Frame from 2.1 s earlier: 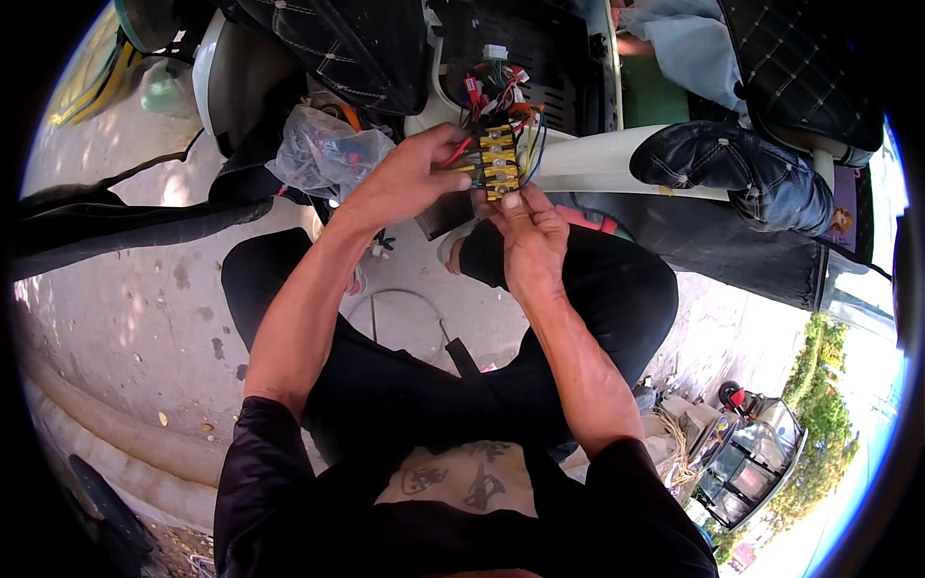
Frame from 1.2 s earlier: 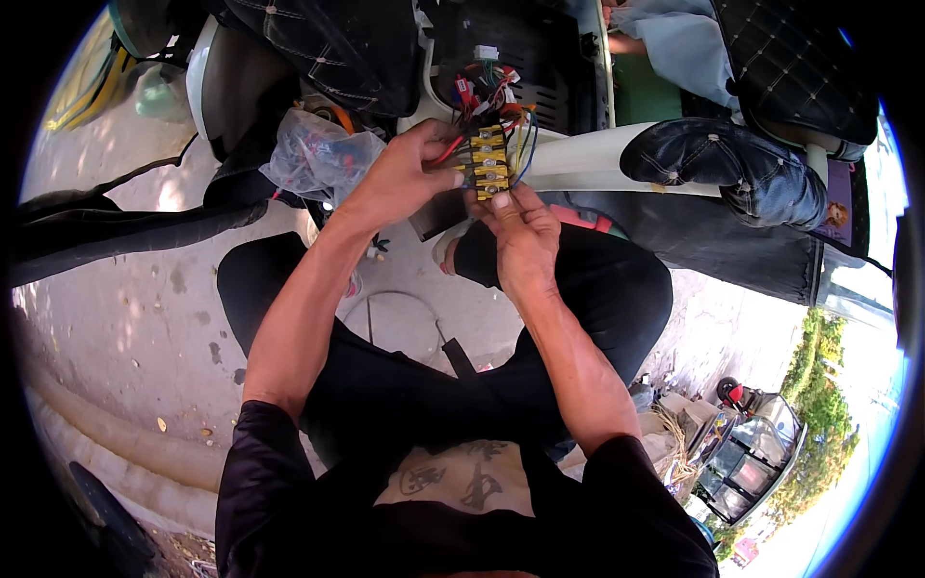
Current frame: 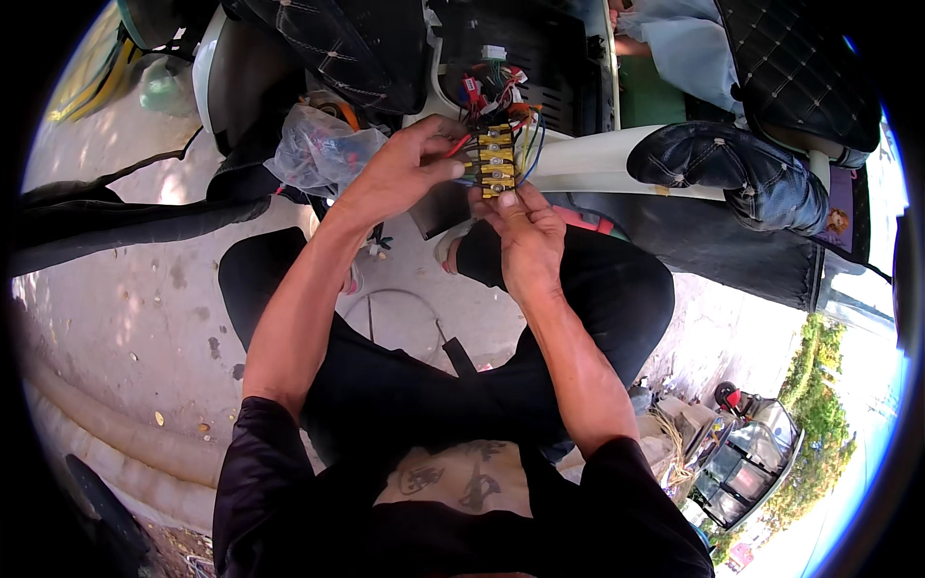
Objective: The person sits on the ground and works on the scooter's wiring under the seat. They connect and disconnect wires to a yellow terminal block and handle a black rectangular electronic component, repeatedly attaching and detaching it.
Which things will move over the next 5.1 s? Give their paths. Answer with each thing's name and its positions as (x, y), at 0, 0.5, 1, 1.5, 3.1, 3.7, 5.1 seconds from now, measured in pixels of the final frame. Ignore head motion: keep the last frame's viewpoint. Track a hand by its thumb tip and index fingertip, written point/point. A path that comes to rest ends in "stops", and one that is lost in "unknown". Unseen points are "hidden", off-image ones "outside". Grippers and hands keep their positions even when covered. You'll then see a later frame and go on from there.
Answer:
clear plastic bag: (324, 149) (324, 149) (324, 149) (324, 149) (324, 149) (324, 149) (339, 165)
left hand: (457, 171)/(460, 139) (450, 189)/(448, 176) (454, 191)/(454, 178) (457, 178)/(457, 166) (447, 136)/(464, 110) (419, 169)/(421, 142) (351, 196)/(344, 151)

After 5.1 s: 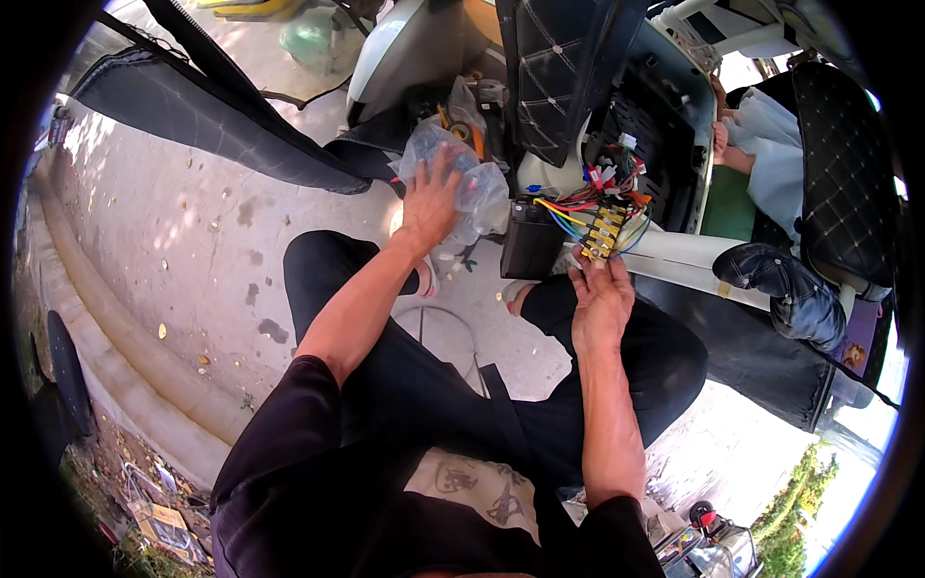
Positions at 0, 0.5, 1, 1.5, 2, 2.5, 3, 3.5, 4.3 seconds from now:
yellow terminal block with wires: (603, 233) (615, 216) (636, 228) (664, 242) (622, 223) (638, 258) (639, 280) (635, 280) (656, 281)
clear plastic bag: (457, 181) (449, 165) (451, 111) (457, 126) (456, 103) (457, 127) stops
left hand: (453, 212)/(464, 170) (456, 190)/(463, 159) (442, 107)/(443, 86) (427, 129)/(431, 80) (434, 106)/(439, 88) (426, 177)/(427, 133) (372, 306)/(361, 278) (304, 371)/(286, 355) (479, 255)/(477, 224)
right hand: (598, 260)/(599, 242) (597, 263)/(597, 246) (600, 256)/(599, 241) (593, 256)/(591, 240) (595, 262)/(595, 242) (591, 257)/(590, 237) (580, 233)/(588, 213) (576, 218)/(574, 201) (578, 243)/(580, 221)

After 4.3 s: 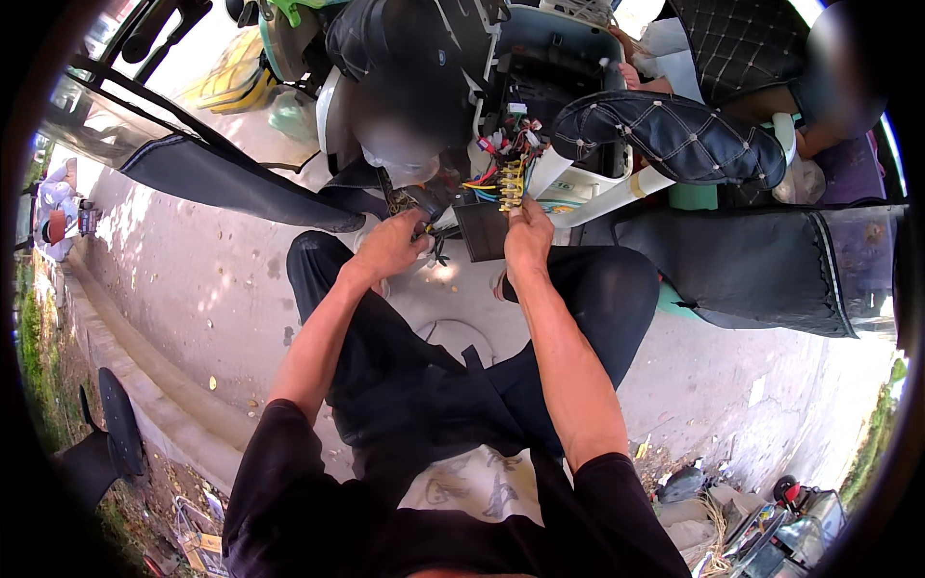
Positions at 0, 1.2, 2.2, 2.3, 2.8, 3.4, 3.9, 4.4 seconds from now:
yellow terminal block with wires: (512, 185) (548, 142) stops
black ribbed controller box: (483, 228) (494, 240) (478, 241) (478, 235) (475, 250) (479, 244) (489, 249) (481, 239)
left hand: (427, 238)/(424, 216) (477, 204)/(464, 200) (448, 199)/(467, 206) (449, 193)/(467, 201) (461, 232)/(437, 192) (406, 230)/(425, 192) (454, 231)/(485, 223) (460, 242)/(470, 204)
right hand: (514, 209)/(515, 192) (536, 231)/(538, 221) (504, 211)/(483, 217) (507, 205)/(482, 212) (492, 252)/(497, 235) (475, 281)/(513, 230) (488, 285)/(516, 235) (483, 281)/(512, 237)

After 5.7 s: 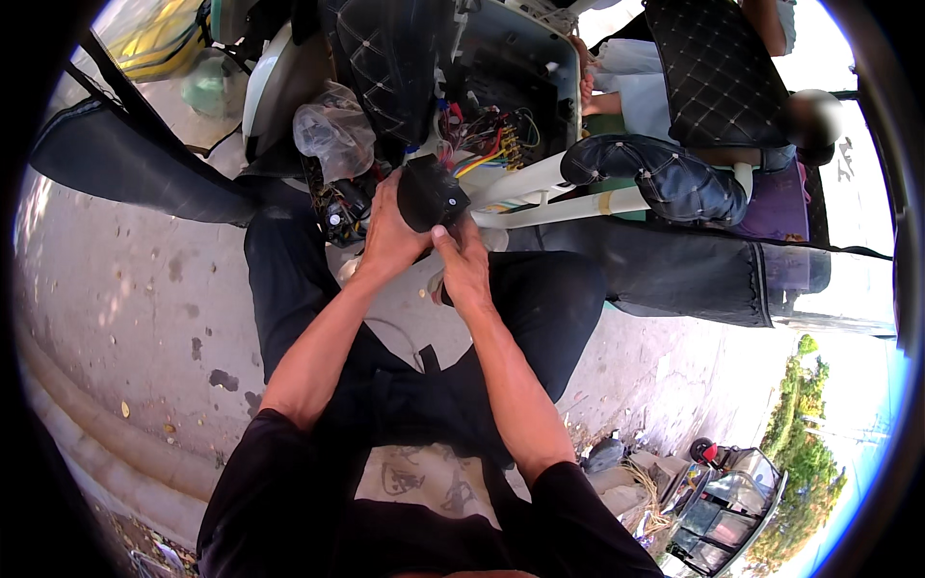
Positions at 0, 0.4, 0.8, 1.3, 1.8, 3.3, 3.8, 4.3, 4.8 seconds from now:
yellow terminal block with wires: (509, 147) (509, 147) (509, 147) (509, 147) (509, 147) (509, 147) (509, 147) (509, 147) (490, 160)
black ribbed controller box: (432, 195) (445, 188) (437, 201) (441, 194) (430, 205) (419, 216) (403, 214) (404, 225) (408, 246)
left hand: (441, 226)/(398, 167) (448, 218)/(412, 160) (430, 216)/(416, 166) (439, 227)/(417, 162) (407, 191)/(417, 176) (388, 172)/(433, 183) (384, 176)/(424, 180) (381, 189)/(416, 193) (393, 245)/(397, 207)
right hand: (442, 226)/(454, 205) (455, 212)/(470, 198) (460, 217)/(467, 202) (460, 216)/(473, 198) (451, 221)/(467, 202) (444, 298)/(448, 233) (413, 281)/(426, 227) (460, 237)/(461, 216) (479, 195)/(476, 179)

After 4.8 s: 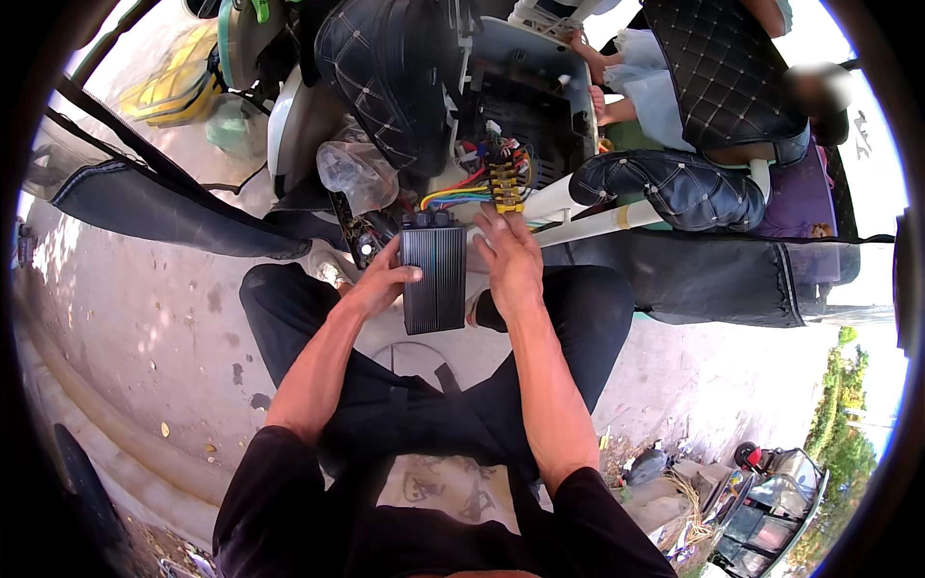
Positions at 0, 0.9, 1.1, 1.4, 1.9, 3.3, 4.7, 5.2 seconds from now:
yellow terminal block with wires: (504, 186) (492, 198) (491, 200) (491, 200) (497, 199) (505, 213) (496, 210) (490, 207)
black ribbed controller box: (434, 275) (450, 246) (448, 253) stops
left hand: (421, 273)/(424, 236) (443, 265)/(430, 229) (417, 263)/(409, 229) (363, 219)/(371, 185) (359, 207)/(356, 186) (435, 185)/(434, 186) (468, 182)/(470, 186) (464, 184)/(471, 195)
right hand: (499, 220)/(496, 204) (492, 230)/(496, 212) (496, 229)/(498, 216) (496, 231)/(496, 217) (492, 236)/(493, 220) (477, 237)/(476, 220) (492, 244)/(486, 229) (495, 245)/(487, 232)

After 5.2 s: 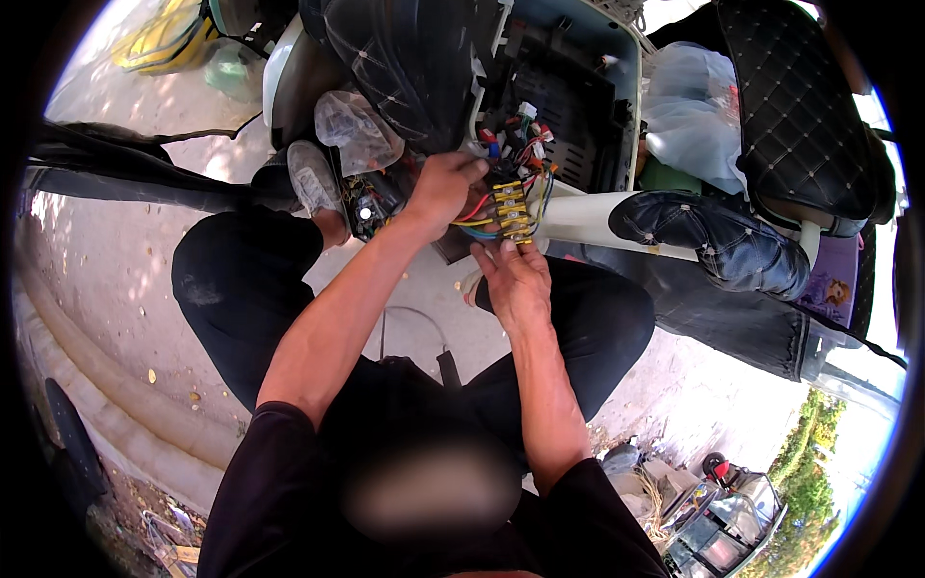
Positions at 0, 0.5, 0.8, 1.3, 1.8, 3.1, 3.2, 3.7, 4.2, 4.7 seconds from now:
clear plastic bag: (357, 131) (357, 131) (357, 131) (357, 131) (357, 131) (360, 101) (362, 103) (359, 99) (356, 104) (359, 123)
left hand: (483, 163)/(489, 176) (466, 178)/(467, 162) (464, 182)/(469, 169) (479, 213)/(477, 203) (377, 182)/(362, 149) (357, 135)/(375, 110) (357, 141)/(374, 113) (354, 134)/(360, 107) (344, 144)/(353, 116) (373, 224)/(369, 202)
right hand: (508, 239)/(502, 222) (505, 241)/(501, 220) (507, 241)/(500, 224) (513, 240)/(509, 218) (515, 238)/(512, 217) (517, 241)/(515, 221) (517, 243)/(516, 222) (522, 241)/(520, 222) (518, 238)/(514, 219) (495, 234)/(499, 213)

